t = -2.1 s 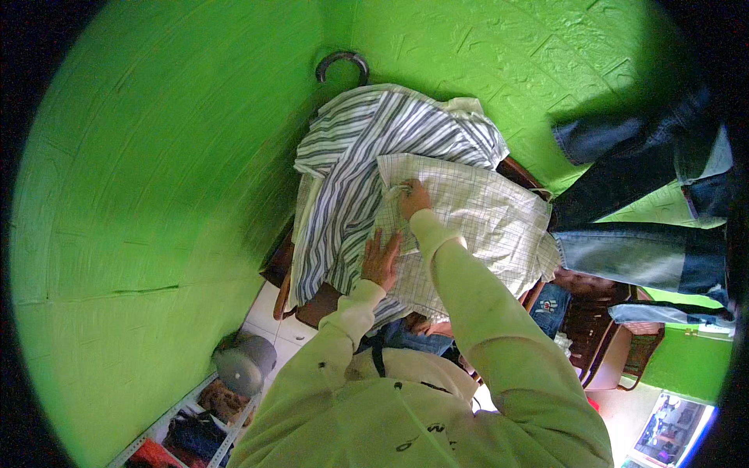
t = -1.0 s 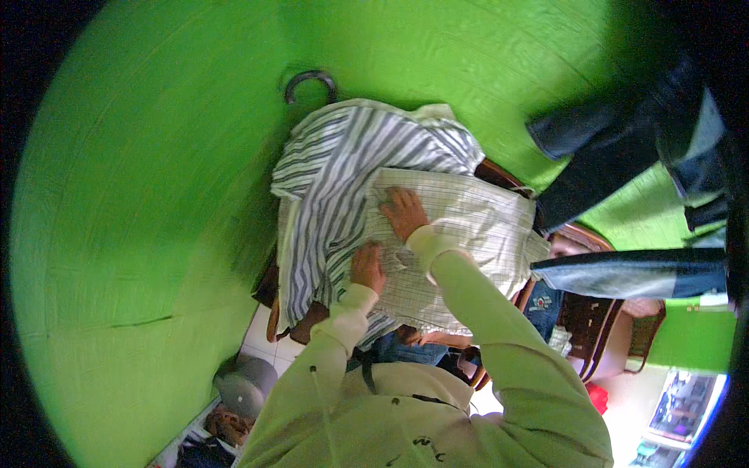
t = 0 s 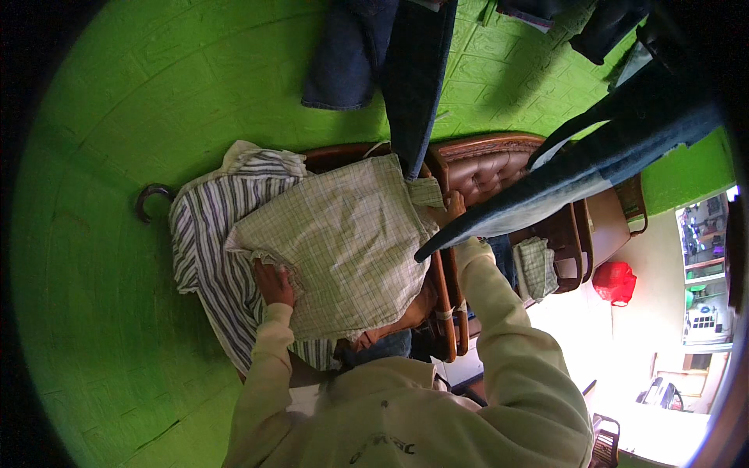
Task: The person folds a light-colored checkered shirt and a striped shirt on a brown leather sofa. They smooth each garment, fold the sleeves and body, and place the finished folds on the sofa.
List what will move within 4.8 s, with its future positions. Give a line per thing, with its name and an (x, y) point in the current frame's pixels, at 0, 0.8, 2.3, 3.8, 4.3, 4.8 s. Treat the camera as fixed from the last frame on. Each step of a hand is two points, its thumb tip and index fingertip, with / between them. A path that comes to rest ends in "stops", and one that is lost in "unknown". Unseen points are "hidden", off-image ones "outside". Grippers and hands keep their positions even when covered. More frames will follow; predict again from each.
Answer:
light checkered shirt: (335, 243) (333, 247) (368, 249) (375, 249) (372, 251) (375, 235)
left hand: (281, 267)/(266, 260) (273, 266)/(260, 259) (373, 193)/(343, 163) (392, 203)/(385, 183) (368, 189)/(356, 170) (344, 170)/(332, 175)
right hand: (428, 212)/(443, 198) (422, 216)/(434, 200) (399, 226)/(399, 205) (423, 225)/(410, 233) (387, 230)/(405, 210) (388, 230)/(402, 211)

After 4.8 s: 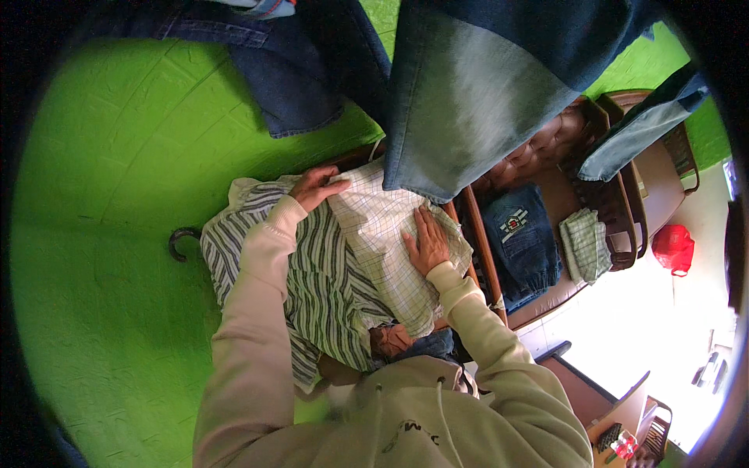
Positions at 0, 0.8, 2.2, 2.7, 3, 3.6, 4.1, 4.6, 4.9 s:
light checkered shirt: (392, 243) (384, 244) (360, 305) (347, 288) (359, 259) (347, 260) (356, 253) (342, 265) (367, 303)
left hand: (343, 185)/(335, 190) (370, 249)/(360, 240) (350, 358)/(359, 348) (281, 330)/(305, 311) (346, 280)/(326, 261) (324, 279)/(320, 269) (326, 267)/(316, 270) (298, 300)/(306, 282) (336, 305)/(342, 292)
right hand: (408, 234)/(421, 210) (404, 199)/(429, 187) (352, 337)/(324, 322) (345, 271)/(343, 279) (414, 219)/(401, 232) (401, 284)/(412, 247) (397, 233)/(413, 221) (394, 261)/(398, 258) (398, 322)/(389, 310)

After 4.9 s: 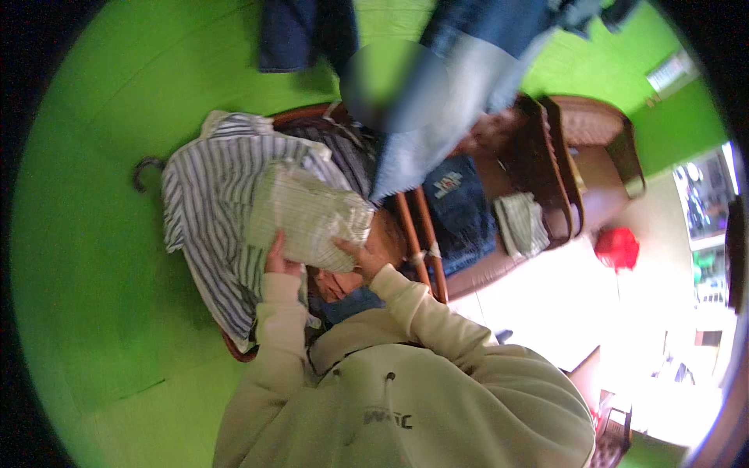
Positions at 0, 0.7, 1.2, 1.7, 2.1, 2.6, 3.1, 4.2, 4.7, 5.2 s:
light checkered shirt: (309, 216) (394, 322) (504, 292) (535, 217) (520, 222) (513, 226) stops
dark gray and white striped shirt: (228, 211) (228, 211) (228, 211) (228, 211) (228, 211) (228, 211) (251, 211) (247, 216) (293, 233) (277, 254)
left hand: (279, 231)/(285, 225) (370, 326)/(366, 306) (500, 278)/(481, 263) (423, 335)/(409, 327) (400, 420)/(389, 419) (388, 407)/(384, 405) (299, 413)/(303, 410) (240, 251)/(223, 243) (258, 252)/(245, 244) (236, 338)/(236, 330)
right hand: (336, 239)/(328, 238) (488, 313)/(438, 301) (510, 297)/(502, 292) (531, 233)/(535, 212) (504, 230)/(520, 216) (463, 205)/(462, 202) (303, 151)/(315, 129) (252, 86)/(261, 70) (342, 235)/(358, 229) (325, 232)/(318, 227)

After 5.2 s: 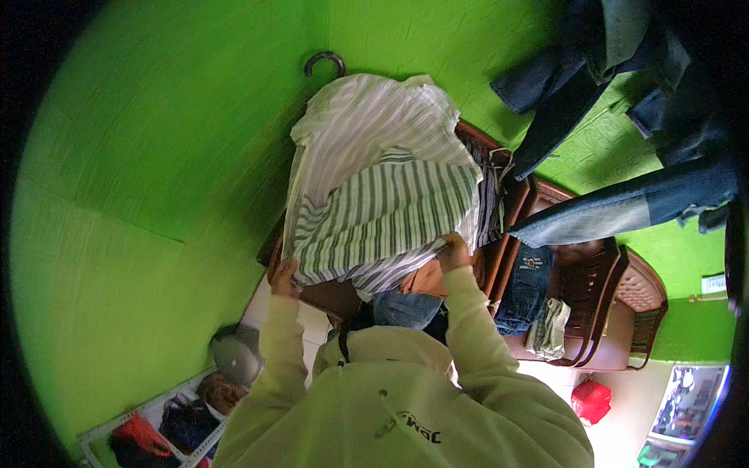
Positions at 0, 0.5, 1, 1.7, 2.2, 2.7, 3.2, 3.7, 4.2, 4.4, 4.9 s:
dark gray and white striped shirt: (380, 220) (348, 311) (341, 319) (302, 347) (300, 349) (302, 325) (230, 234) (329, 225) (415, 191) (425, 193) (419, 190)
left hand: (294, 260)/(292, 253) (251, 355)/(259, 345) (239, 393)/(244, 384) (217, 430)/(217, 422) (211, 432)/(212, 423) (207, 388)/(201, 380) (101, 355)/(93, 345) (81, 307)/(97, 300) (352, 123)/(331, 104) (412, 204)/(401, 176) (454, 271)/(463, 229)
right hand: (442, 235)/(437, 227) (441, 263)/(424, 263) (410, 291)/(408, 278) (365, 275)/(364, 278) (365, 259)/(375, 268) (372, 230)/(366, 216) (398, 88)/(400, 76) (632, 185)/(617, 182) (497, 175)/(513, 167) (471, 230)/(487, 225) (480, 234)/(487, 229)

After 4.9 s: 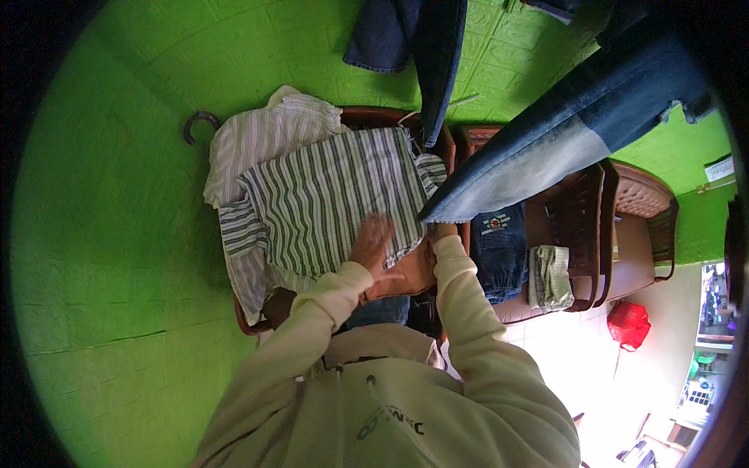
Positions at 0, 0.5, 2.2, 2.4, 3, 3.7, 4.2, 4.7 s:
dark gray and white striped shirt: (337, 199) (336, 201) (315, 198) (326, 198) (336, 207) (311, 204) (314, 207) (300, 206)
left hand: (400, 269)/(391, 223) (398, 220)/(392, 214) (368, 196)/(368, 167) (398, 239)/(400, 207) (286, 260)/(289, 270) (277, 236)/(278, 233) (263, 243)/(277, 255) (294, 247)/(284, 229)
right hand: (426, 213)/(434, 204) (428, 217)/(430, 202) (375, 189)/(378, 171) (400, 201)/(402, 191) (378, 250)/(372, 247) (308, 238)/(291, 248) (303, 182)/(299, 183) (311, 152)/(303, 150)

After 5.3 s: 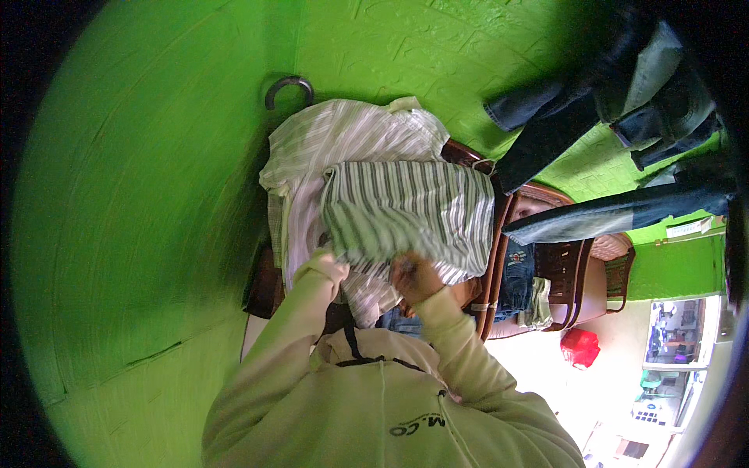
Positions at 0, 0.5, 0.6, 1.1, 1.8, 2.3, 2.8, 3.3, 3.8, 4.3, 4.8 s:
dark gray and white striped shirt: (407, 216) (405, 227) (405, 223) (399, 232) (400, 230) (402, 223) (451, 218) (445, 218) (446, 221) stops
left hand: (346, 255)/(337, 249) (314, 230)/(310, 224) (321, 216)/(311, 210) (319, 184)/(312, 191) (324, 247)/(308, 239) (333, 235)/(315, 223) (477, 233)/(464, 209) (435, 248)/(422, 220) (449, 268)/(447, 235) (444, 268)/(438, 237) (448, 227)/(445, 200)
right hand: (410, 254)/(401, 257) (460, 286)/(457, 285) (479, 269)/(483, 267) (473, 186)/(482, 192) (384, 233)/(396, 206) (383, 229)/(395, 206) (493, 243)/(463, 243) (465, 231)/(468, 226) (457, 230)/(464, 234) (459, 224)/(467, 225) (467, 221)/(470, 225)

